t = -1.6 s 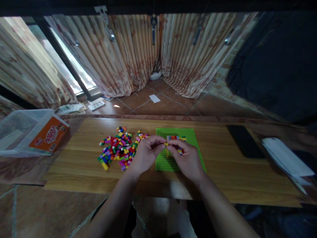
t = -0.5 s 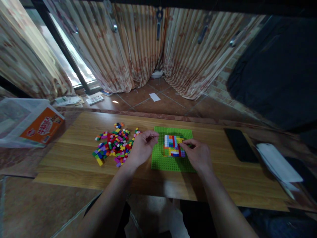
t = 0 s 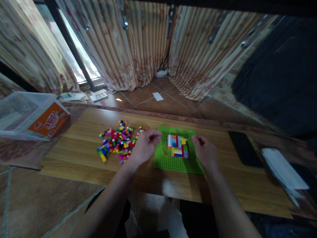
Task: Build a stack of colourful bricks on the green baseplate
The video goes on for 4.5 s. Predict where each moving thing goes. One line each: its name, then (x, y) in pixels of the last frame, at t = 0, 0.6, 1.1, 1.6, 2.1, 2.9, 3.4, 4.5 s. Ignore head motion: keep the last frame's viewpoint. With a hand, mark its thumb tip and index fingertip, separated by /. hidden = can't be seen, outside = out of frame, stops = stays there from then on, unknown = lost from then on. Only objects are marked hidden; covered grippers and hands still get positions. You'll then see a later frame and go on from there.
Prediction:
white brick: hidden hidden (144, 152) (143, 153) (143, 151) (188, 143) (186, 143) hidden
left hand: (161, 138)/(163, 139) (158, 136)/(161, 137) (142, 128)/(144, 128) (137, 127)/(138, 126) (135, 126)/(135, 126) (143, 127)/(143, 127) stops
right hand: (193, 136)/(191, 140) (185, 138)/(186, 137) (192, 137)/(191, 135) (145, 154)/(142, 155) (146, 152)/(143, 153) (187, 145)/(190, 145) (182, 143)/(186, 143) (188, 139)/(186, 146)

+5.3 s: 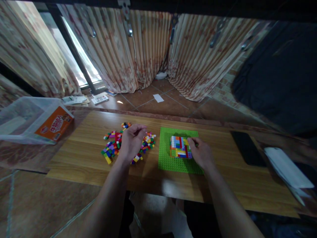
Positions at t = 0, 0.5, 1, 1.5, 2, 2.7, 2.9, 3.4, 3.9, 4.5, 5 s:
red brick: hidden hidden hidden hidden hidden (151, 145) (151, 143) (167, 139) (190, 143) (187, 146) (188, 147)
left hand: (147, 130)/(148, 130) (148, 131)/(149, 131) (143, 128)/(142, 128) (121, 124)/(121, 123) (117, 126)/(118, 126) (147, 144)/(149, 148) (148, 144)/(149, 148) (148, 145)/(151, 149) (146, 148)/(151, 150) (146, 145)/(150, 148) (146, 144)/(149, 147)
right hand: (189, 139)/(187, 141) (187, 139)/(185, 140) (203, 133)/(195, 135) (157, 151)/(154, 150) (148, 151)/(146, 148) (148, 149)/(147, 144) (149, 147)/(150, 143) (165, 140)/(165, 135) (190, 145)/(191, 144) (187, 147)/(187, 145) (191, 143)/(192, 141)

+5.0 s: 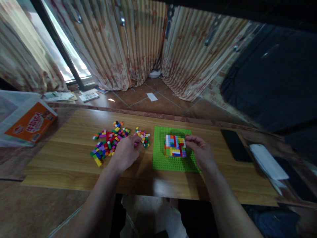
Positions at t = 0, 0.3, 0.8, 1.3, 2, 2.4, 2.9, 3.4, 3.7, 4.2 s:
red brick: hidden hidden hidden hidden hidden hidden hidden (148, 145) (160, 151) (185, 142)
left hand: (139, 144)/(142, 147) (139, 143)/(143, 144) (124, 140)/(129, 140) (126, 149)/(132, 147) (126, 145)/(131, 145) (124, 151)/(131, 149) (126, 149)/(130, 150) (146, 146)/(149, 149) (160, 152)/(160, 154) (161, 146)/(160, 148)
right hand: (185, 142)/(186, 139) (182, 140)/(184, 136) (180, 141)/(182, 137) (182, 139)/(184, 136) (187, 137)/(186, 135) (186, 138)/(184, 137) (185, 139)/(183, 138) (171, 146)/(167, 143) (161, 155)/(157, 151) (187, 143)/(186, 142)

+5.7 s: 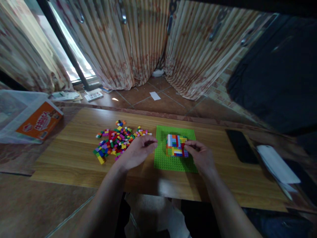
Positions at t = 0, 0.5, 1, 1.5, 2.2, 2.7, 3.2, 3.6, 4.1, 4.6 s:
small pale yellow brick: hidden hidden hidden hidden (139, 136) (142, 141) (143, 144) (143, 147) hidden hidden
left hand: (159, 146)/(158, 149) (154, 144)/(155, 147) (155, 143)/(158, 146) (142, 137)/(144, 145) (133, 134)/(136, 135) (138, 138)/(141, 144) (138, 138)/(139, 146) (132, 139)/(132, 147) (133, 146)/(134, 147) (123, 135)/(127, 130)
right hand: (185, 146)/(185, 146) (184, 147)/(186, 146) (176, 140)/(178, 139) unknown

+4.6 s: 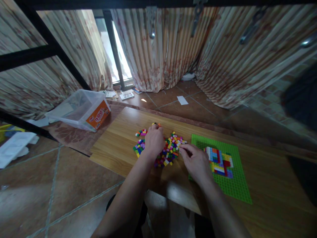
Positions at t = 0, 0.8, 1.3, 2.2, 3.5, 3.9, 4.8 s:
pile of colourful bricks: (161, 145) (161, 145) (161, 145) (161, 147) (157, 148) (158, 149) (154, 149)
left hand: (160, 135)/(163, 131) (179, 151)/(182, 152) (171, 148)/(173, 150) (157, 131)/(158, 129) (141, 130)/(142, 126) (144, 136)/(142, 129) (127, 129)/(132, 127)
right hand: (181, 148)/(177, 149) (180, 148)/(175, 146) (178, 148)/(175, 147) (178, 148)/(175, 147) (171, 137)/(170, 131) (167, 138)/(165, 133) (152, 144)/(150, 140)

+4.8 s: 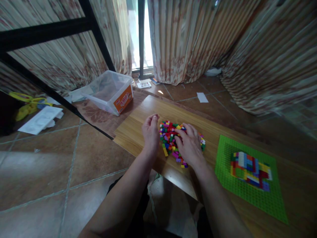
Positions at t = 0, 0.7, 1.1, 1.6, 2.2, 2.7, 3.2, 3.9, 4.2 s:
long red brick: hidden (175, 133) (187, 133) (196, 136) (196, 135) hidden hidden hidden hidden
left hand: (155, 116)/(159, 115) (168, 121)/(168, 119) (188, 137)/(190, 136) (196, 138)/(194, 142) (197, 137)/(192, 142) (199, 140)/(192, 144) (190, 135)/(185, 136) stops
right hand: (176, 137)/(173, 132) (179, 135)/(177, 134) (191, 133)/(194, 125) (202, 133)/(196, 139) (200, 134)/(195, 140) (201, 135)/(197, 141) (190, 142)/(188, 137) (194, 139)/(192, 144) (191, 141)/(188, 141)

